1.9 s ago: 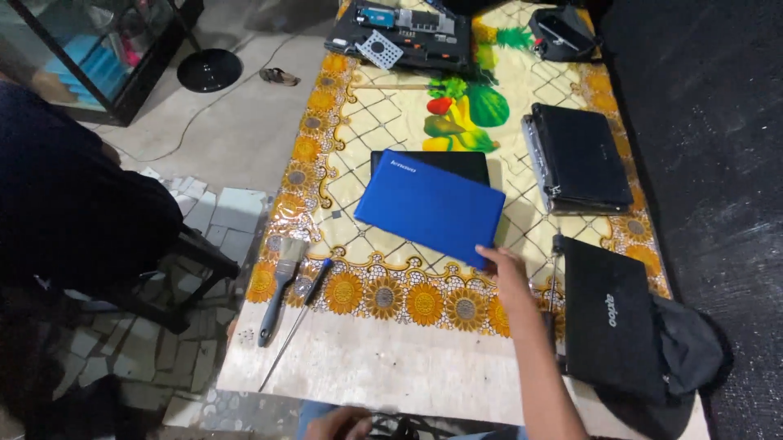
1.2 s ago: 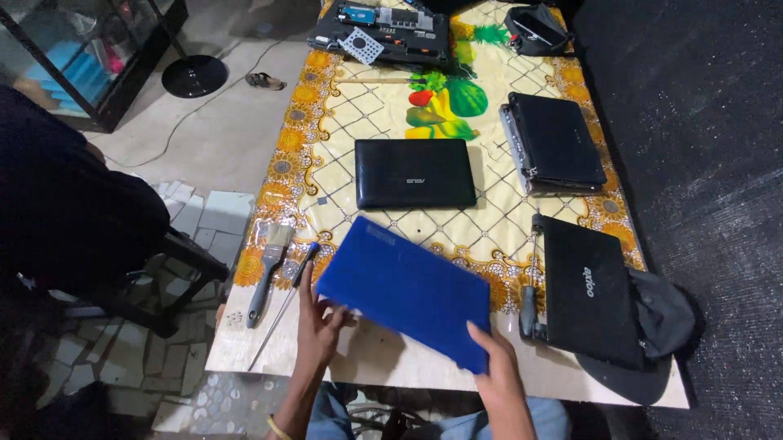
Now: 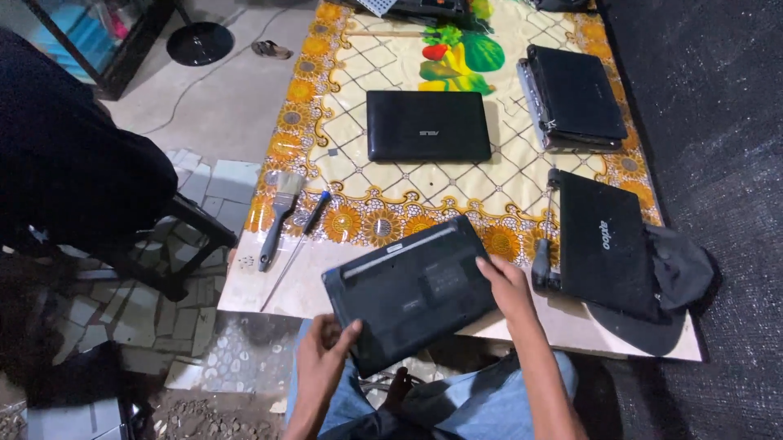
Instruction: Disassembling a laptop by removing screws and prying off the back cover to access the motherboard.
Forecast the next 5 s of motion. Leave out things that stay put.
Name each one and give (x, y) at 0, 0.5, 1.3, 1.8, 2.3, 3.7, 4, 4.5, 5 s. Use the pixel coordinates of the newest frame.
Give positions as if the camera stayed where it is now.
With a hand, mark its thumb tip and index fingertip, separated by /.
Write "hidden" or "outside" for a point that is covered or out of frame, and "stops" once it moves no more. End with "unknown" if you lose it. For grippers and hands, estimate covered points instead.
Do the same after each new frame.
blue Lenovo laptop: (412, 293) (389, 314) (417, 268) (418, 274) (417, 276) (413, 268) stops
black laptop back cover: (412, 296) (391, 313) (420, 268) (420, 272) (414, 272) (434, 175) (432, 171) (432, 157) (419, 148)
left hand: (356, 327)/(347, 325) (337, 378)/(327, 361) (328, 284)/(333, 257) (339, 320)/(331, 295) (335, 317)/(335, 311) (342, 293)/(341, 274) (345, 297)/(340, 281) stops
right hand: (482, 266)/(479, 261) (448, 266)/(454, 251) (487, 341)/(493, 330) (489, 339)/(495, 322) (504, 327)/(505, 316) (521, 170)/(525, 159) (524, 165)/(528, 149) (509, 136)/(517, 125) (492, 117)/(494, 111)

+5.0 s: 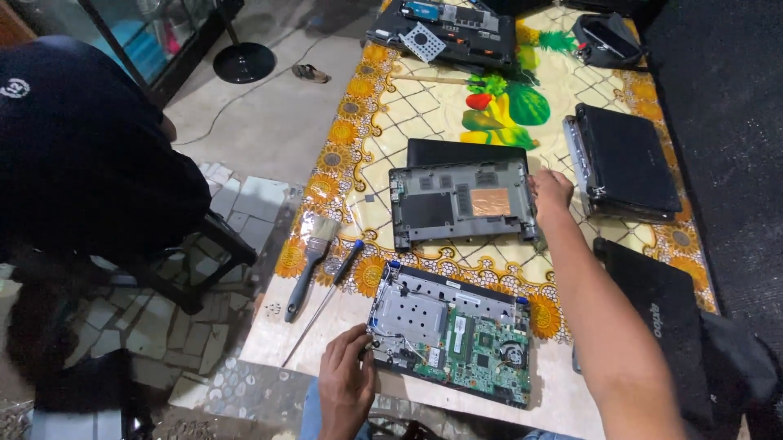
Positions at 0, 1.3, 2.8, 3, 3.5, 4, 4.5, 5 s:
black laptop back cover: (462, 203) (477, 187) stops
left hand: (373, 360)/(372, 341) (377, 381)/(368, 352) (383, 333)/(376, 332) (414, 320)/(419, 304) (448, 308)/(440, 316) (444, 319)/(446, 311) (444, 296)/(440, 310) (437, 310)/(444, 323)
right hand: (537, 175)/(541, 169) (518, 410)/(526, 384) (533, 413)/(537, 401) (517, 401)/(531, 398) (513, 397)/(530, 394) stops

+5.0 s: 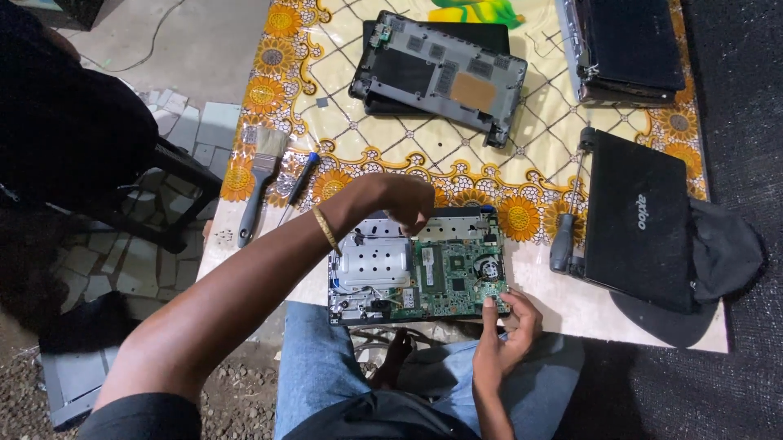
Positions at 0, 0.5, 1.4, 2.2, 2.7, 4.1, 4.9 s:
thin cable with tape tabs: hidden hidden hidden (403, 229) (324, 210) (307, 218) (361, 160)
left hand: (406, 225)/(414, 238) (412, 223)/(419, 237) (423, 221)/(406, 227) (391, 224)/(395, 220) (303, 184)/(307, 179) (269, 209)/(271, 197) (301, 194)/(299, 188)

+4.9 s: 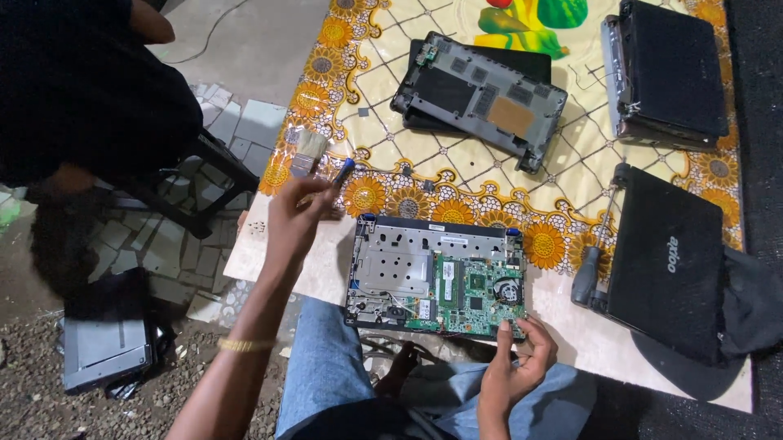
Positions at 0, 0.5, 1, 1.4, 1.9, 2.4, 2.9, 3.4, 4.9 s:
bundle of thin antenna wires: (373, 292) (373, 292) (373, 292) (373, 292) (373, 292) (360, 256) (357, 255) (356, 256) (385, 244)
left hand: (333, 192)/(331, 187) (355, 289)/(348, 266) (376, 208)/(372, 194) (383, 197)/(381, 207) (353, 205)/(350, 210) (358, 243)/(356, 245) (365, 235)/(353, 229) (360, 232)/(355, 221) (408, 293)/(409, 286)

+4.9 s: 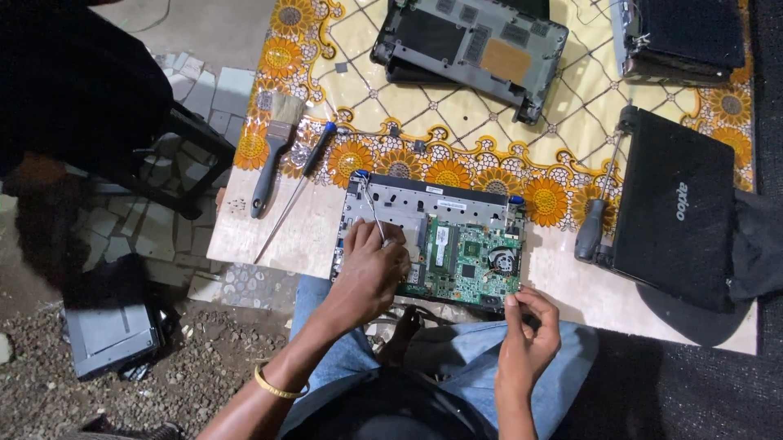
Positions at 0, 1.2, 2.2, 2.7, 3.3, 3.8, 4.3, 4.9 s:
bundle of thin antenna wires: (374, 218) (282, 178) (285, 225) (294, 224) (298, 218) (302, 212) stops
long screwdriver with blue-capped handle: (298, 188) (298, 188) (323, 138) (313, 132) (287, 181) stops
left hand: (404, 267)/(404, 260) (273, 157)/(278, 148) (350, 166)/(355, 168) (364, 172)/(364, 171) (361, 177)/(358, 158) (484, 301)/(486, 274) (484, 304)/(493, 279) (486, 301)/(494, 278)
right hand: (508, 302)/(518, 299) (511, 302)/(520, 299) (507, 303)/(515, 300) (509, 303)/(518, 301) (529, 299)/(532, 284) (507, 219)/(516, 220) (526, 206)/(529, 210) (543, 181)/(546, 182)

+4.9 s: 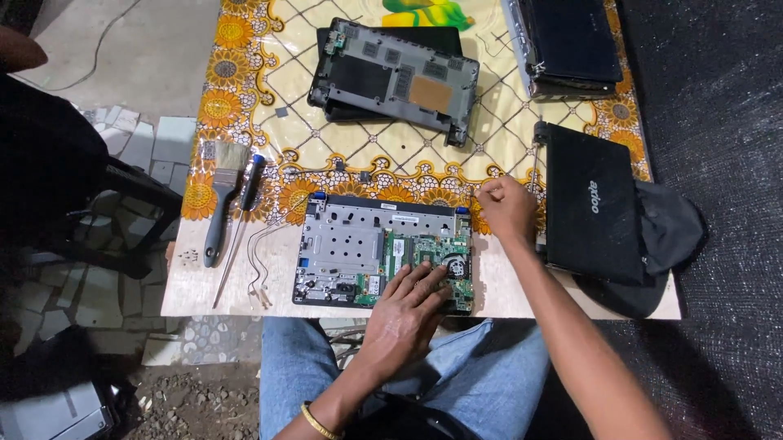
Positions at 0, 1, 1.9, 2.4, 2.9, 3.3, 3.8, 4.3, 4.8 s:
small round cooling fan: (456, 266) (457, 271) (454, 267) (423, 280) hidden hidden hidden hidden hidden
left hand: (445, 313)/(449, 290) (330, 393)/(331, 384) (347, 383)/(356, 375) (361, 373)/(368, 359) (435, 278)/(439, 269) (437, 277)/(440, 276) (435, 273)/(437, 274) stops
right hand: (481, 196)/(483, 196) (460, 281)/(466, 265) (454, 274)/(477, 271) (426, 286)/(433, 272) (484, 277)/(489, 269) (462, 290)/(470, 285) stops

